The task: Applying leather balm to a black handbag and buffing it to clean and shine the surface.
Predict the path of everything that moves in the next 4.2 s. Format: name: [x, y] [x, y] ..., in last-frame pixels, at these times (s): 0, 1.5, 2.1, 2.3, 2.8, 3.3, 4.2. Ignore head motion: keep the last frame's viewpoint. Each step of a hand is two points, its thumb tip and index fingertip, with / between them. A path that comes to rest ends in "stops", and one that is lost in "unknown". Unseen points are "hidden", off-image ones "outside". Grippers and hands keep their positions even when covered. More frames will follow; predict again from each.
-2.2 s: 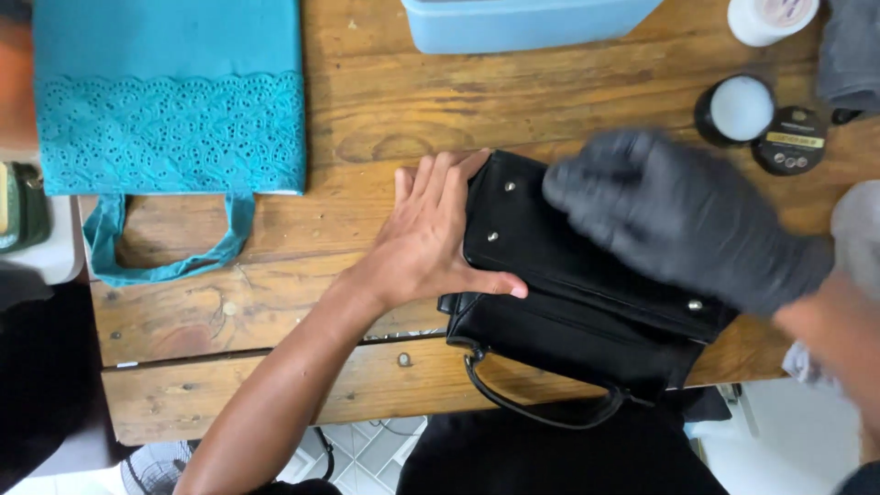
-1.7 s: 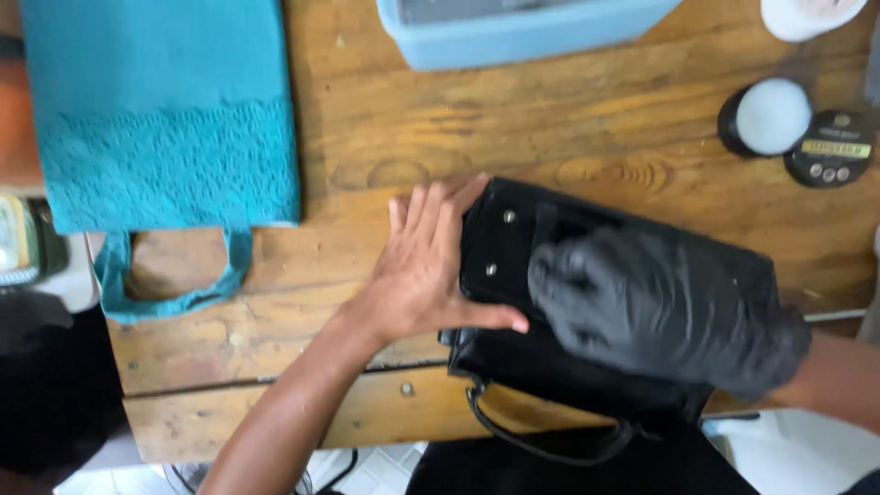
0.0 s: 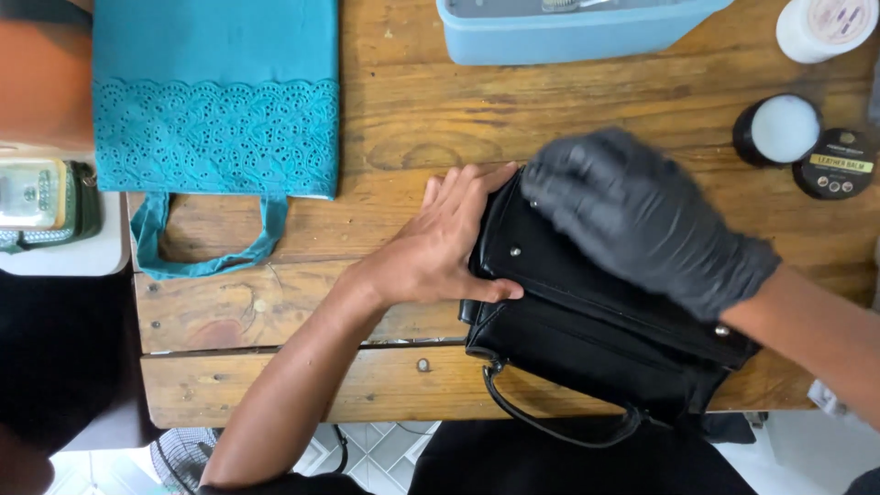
black leather handbag: [605, 302] [609, 296] [622, 294] [622, 295] [625, 294] stops
round dark gray applicator pad: [540, 179] [578, 237] [581, 209] [560, 241] [534, 201] [559, 217] [534, 276]
right hand: [541, 199]/[526, 178] [589, 281]/[561, 239] [581, 239]/[583, 195] [579, 262]/[562, 224] [570, 214]/[530, 170] [566, 246]/[571, 214] [550, 288]/[533, 260]

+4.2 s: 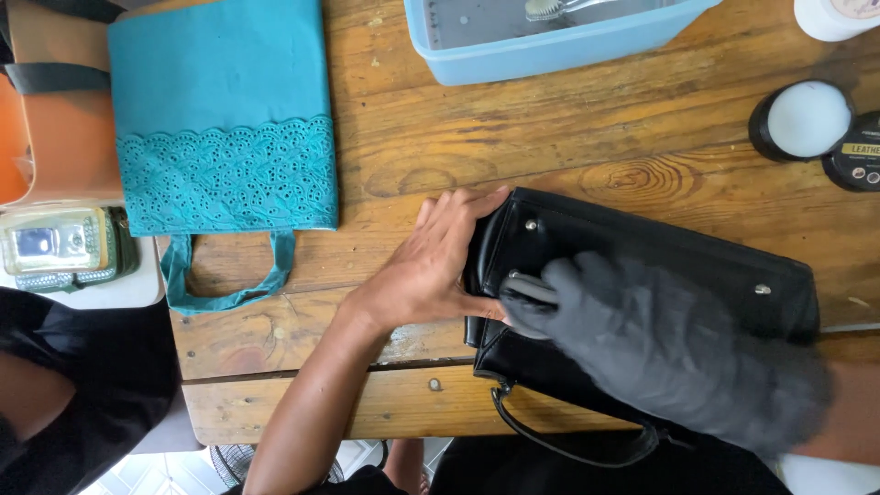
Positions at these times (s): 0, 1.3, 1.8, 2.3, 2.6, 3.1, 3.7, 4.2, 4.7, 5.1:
round dark gray applicator pad: [528, 298] [531, 289] [662, 305] [584, 321] [840, 139] [792, 123] [819, 223] [693, 330] [626, 264] [584, 249]
right hand: [545, 310]/[527, 282] [563, 316]/[508, 287] [669, 325]/[642, 297] [602, 341]/[582, 305] [822, 175]/[846, 112] [766, 159]/[815, 104] [866, 262]/[824, 207] [711, 364]/[671, 332] [626, 285]/[597, 265] [630, 262]/[568, 254]

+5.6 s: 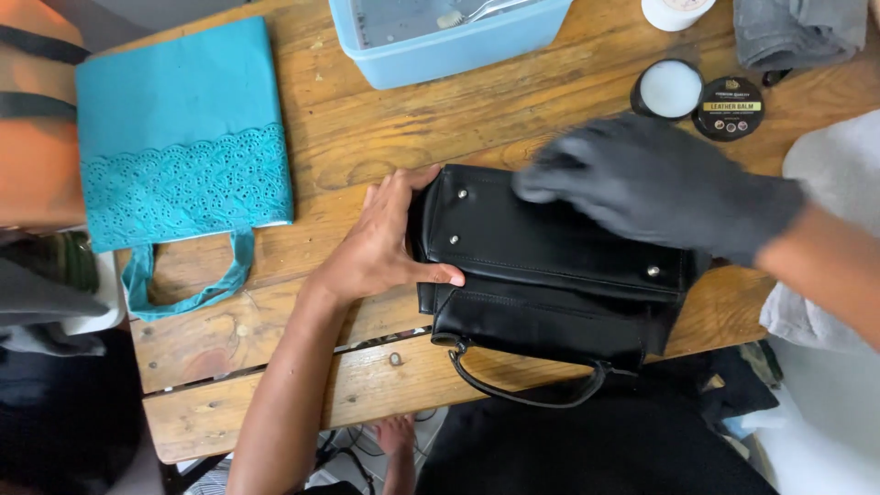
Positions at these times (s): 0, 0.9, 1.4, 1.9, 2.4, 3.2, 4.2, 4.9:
round dark gray applicator pad: [536, 184] [668, 223] [533, 274] [548, 252] [666, 236] [662, 201] [685, 270] [472, 208]
right hand: [578, 198]/[522, 179] [695, 253]/[666, 205] [550, 304]/[519, 279] [568, 276]/[532, 256] [663, 268]/[645, 232] [649, 228]/[635, 197] [653, 291]/[664, 249] [446, 247]/[476, 182]

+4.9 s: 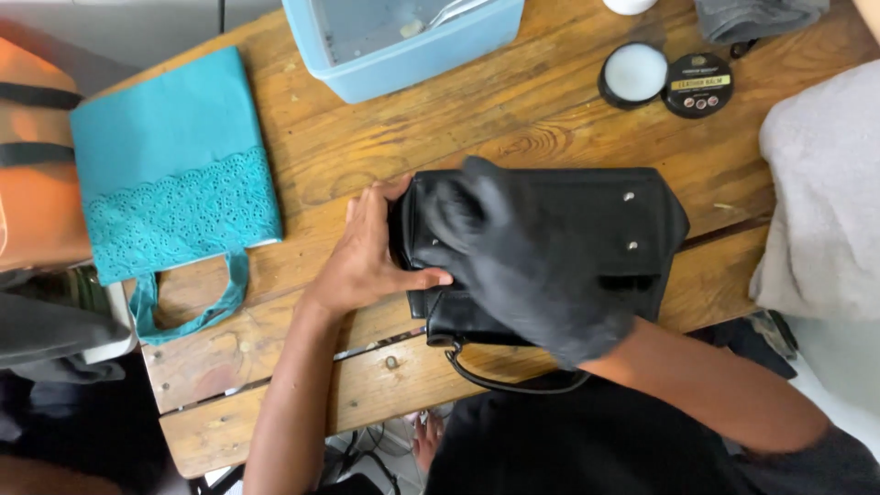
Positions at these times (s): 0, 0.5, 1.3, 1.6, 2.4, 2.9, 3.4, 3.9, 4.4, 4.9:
round dark gray applicator pad: [447, 210] [593, 188] [604, 242] [608, 221] [471, 227] [616, 189] [538, 232] [473, 200] [681, 235] [749, 252]
left hand: [444, 279]/[408, 180] [444, 277]/[405, 178] [447, 277]/[408, 176] [449, 280]/[412, 178] [449, 279]/[413, 176] [447, 280]/[412, 178] [445, 280]/[409, 179] [446, 279]/[411, 180] [450, 277]/[414, 185] [467, 284]/[429, 163]
right hand: [427, 250]/[447, 184] [586, 214]/[588, 191] [610, 278]/[592, 242] [600, 261]/[594, 221] [479, 249]/[460, 222] [615, 224]/[593, 186] [550, 265]/[513, 232] [521, 209]/[458, 190] [691, 273]/[641, 233] [773, 292]/[774, 227]

